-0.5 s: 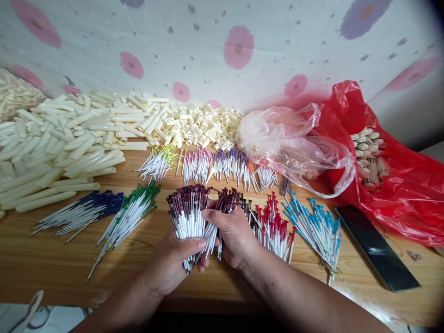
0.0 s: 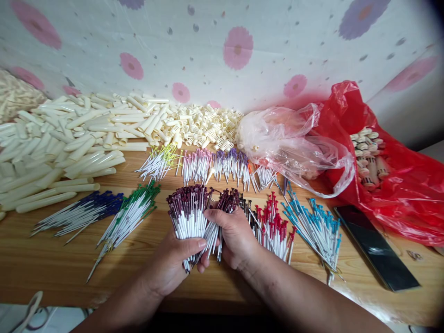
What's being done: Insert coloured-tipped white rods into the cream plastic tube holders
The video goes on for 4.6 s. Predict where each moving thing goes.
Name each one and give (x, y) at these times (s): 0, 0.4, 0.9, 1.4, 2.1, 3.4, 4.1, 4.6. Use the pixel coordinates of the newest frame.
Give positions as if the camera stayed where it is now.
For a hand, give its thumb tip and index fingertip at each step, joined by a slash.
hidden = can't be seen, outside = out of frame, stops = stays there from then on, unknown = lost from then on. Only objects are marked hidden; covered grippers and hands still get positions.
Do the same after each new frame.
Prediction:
left hand: (208, 242)/(210, 238) (208, 241)/(208, 238) (209, 240)/(207, 236) (209, 239)/(205, 239) (209, 240)/(206, 237) (207, 239)/(204, 236) (209, 240)/(205, 237) (208, 235)/(204, 223)
right hand: (204, 213)/(208, 215) (207, 212)/(210, 211) (204, 211)/(207, 211) (207, 212)/(209, 204) (205, 211)/(208, 209) (207, 214)/(209, 204) (203, 214)/(206, 204) (218, 208)/(221, 205)

